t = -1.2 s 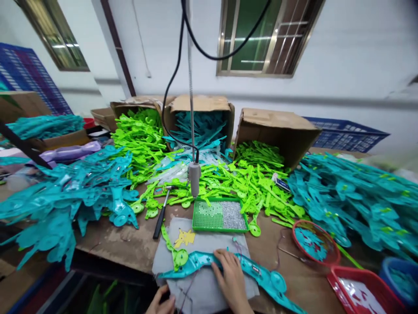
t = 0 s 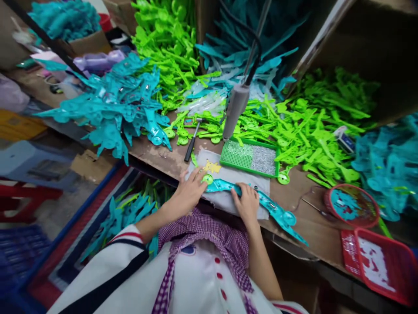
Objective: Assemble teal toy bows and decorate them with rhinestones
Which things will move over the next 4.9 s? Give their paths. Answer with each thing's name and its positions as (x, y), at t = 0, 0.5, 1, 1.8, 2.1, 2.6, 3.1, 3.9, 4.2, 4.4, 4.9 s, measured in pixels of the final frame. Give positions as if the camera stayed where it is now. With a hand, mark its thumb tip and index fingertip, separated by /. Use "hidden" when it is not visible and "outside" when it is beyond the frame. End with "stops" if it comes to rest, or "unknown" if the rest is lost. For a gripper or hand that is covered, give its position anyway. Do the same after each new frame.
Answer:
teal plastic bow body: (253, 195) (264, 203) (256, 199) stops
left hand: (203, 187)/(205, 190) (196, 172)/(194, 174) (210, 189)/(213, 192) (200, 184)/(202, 186) (199, 166)/(200, 163) (197, 161)/(202, 161) (199, 162)/(201, 160) stops
right hand: (233, 189)/(236, 185) (242, 199)/(244, 191) (215, 189)/(218, 177) (197, 187)/(199, 188) (202, 170)/(205, 173) (201, 161)/(202, 163) (201, 160)/(202, 160) (201, 160)/(202, 162) (202, 160)/(203, 163) (203, 162)/(203, 164) (199, 170)/(199, 172)

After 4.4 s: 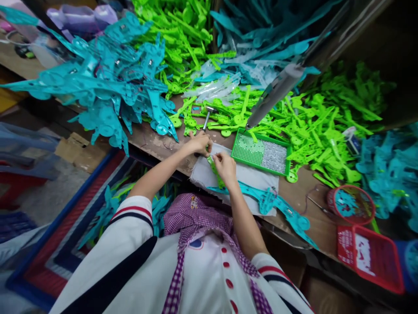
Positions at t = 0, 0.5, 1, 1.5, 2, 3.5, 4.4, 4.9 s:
left hand: (206, 157)/(208, 154) (208, 157)/(208, 154) (208, 157)/(209, 157) (207, 158)/(212, 159) (207, 158)/(211, 158) (211, 162)/(208, 158) (218, 166)/(208, 159) (213, 160)/(210, 158)
right hand: (213, 157)/(211, 159) (208, 165)/(207, 166) (218, 172)/(215, 172) (217, 171)/(219, 173) (214, 171)/(219, 170) (214, 169)/(215, 168) outside (342, 223)/(343, 212)

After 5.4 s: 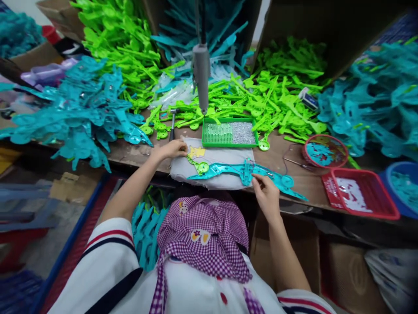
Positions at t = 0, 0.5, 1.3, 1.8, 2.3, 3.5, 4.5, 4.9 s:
lime green bow arm with round end: (194, 163) (191, 160) (192, 162) (193, 161) (193, 162) (197, 162) (188, 156) (190, 156)
left hand: (185, 154)/(185, 153) (185, 159)/(186, 153) (185, 160)/(186, 156) (185, 157)/(187, 156) (189, 161)/(191, 159) (194, 165)/(200, 167) (208, 167)/(212, 169) (210, 169)/(216, 171)
right hand: (250, 179)/(248, 175) (199, 164)/(200, 156) (197, 160)/(197, 161) (198, 160)/(199, 163) (198, 163)/(198, 165) (211, 169)/(209, 169) (219, 168)/(218, 168) (221, 169)/(219, 169)

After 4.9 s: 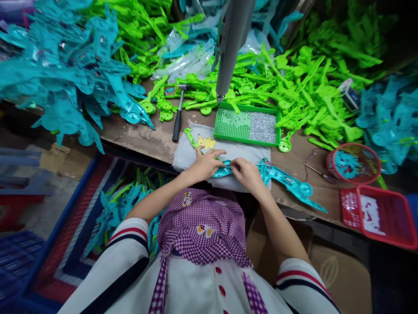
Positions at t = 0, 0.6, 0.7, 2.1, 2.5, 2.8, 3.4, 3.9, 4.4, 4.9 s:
lime green bow arm with round end: (197, 147) (194, 145) (195, 144) (201, 155) (198, 151) (198, 150) (199, 148) (200, 150) (197, 146) (203, 155)
left hand: (218, 165)/(225, 168) (218, 165)/(224, 169) (218, 166)/(224, 169) (188, 156)/(191, 152) (192, 146)/(194, 145) stops
right hand: (232, 167)/(228, 166) (245, 166)/(244, 168) (245, 165)/(244, 168) (212, 132)/(209, 131) (202, 153)/(202, 154) (203, 154)/(204, 158) (202, 155)/(195, 151) (204, 154)/(195, 150) (197, 149)/(196, 148) (201, 152)/(199, 151)

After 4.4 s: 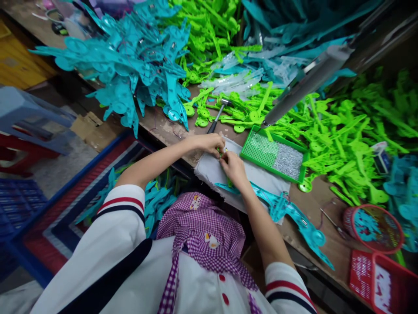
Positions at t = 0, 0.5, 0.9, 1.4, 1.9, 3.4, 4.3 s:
lime green bow arm with round end: (222, 157) (225, 167) (223, 160) (223, 162) (221, 158) (220, 155) (224, 165)
clear plastic blade cover: hidden hidden hidden hidden hidden (222, 79) (218, 139)
left hand: (218, 156)/(221, 156) (218, 153)/(221, 154) (218, 153)/(221, 155) (218, 154)/(222, 154) (210, 145)/(213, 140) (216, 98)/(211, 92) (232, 152)/(223, 145)
right hand: (221, 160)/(221, 158) (225, 164)/(223, 162) (227, 172)/(222, 162) (226, 171)/(223, 166) (223, 174)/(223, 165) (225, 169)/(221, 161) (230, 166)/(221, 162)

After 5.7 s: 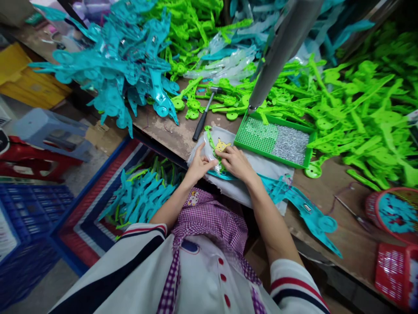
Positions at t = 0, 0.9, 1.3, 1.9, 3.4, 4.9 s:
lime green bow arm with round end: (216, 154) (216, 155) (216, 154) (217, 154) (214, 155) (209, 143)
left hand: (218, 162)/(205, 143) (217, 160)/(207, 143) (218, 157)/(208, 139) (218, 160)/(209, 142) (207, 148)/(209, 143) (203, 90)/(206, 82)
right hand: (222, 158)/(213, 153) (223, 158)/(213, 152) (222, 158)/(213, 153) (223, 161)/(213, 155) (222, 164)/(210, 158) (214, 153)/(208, 149)

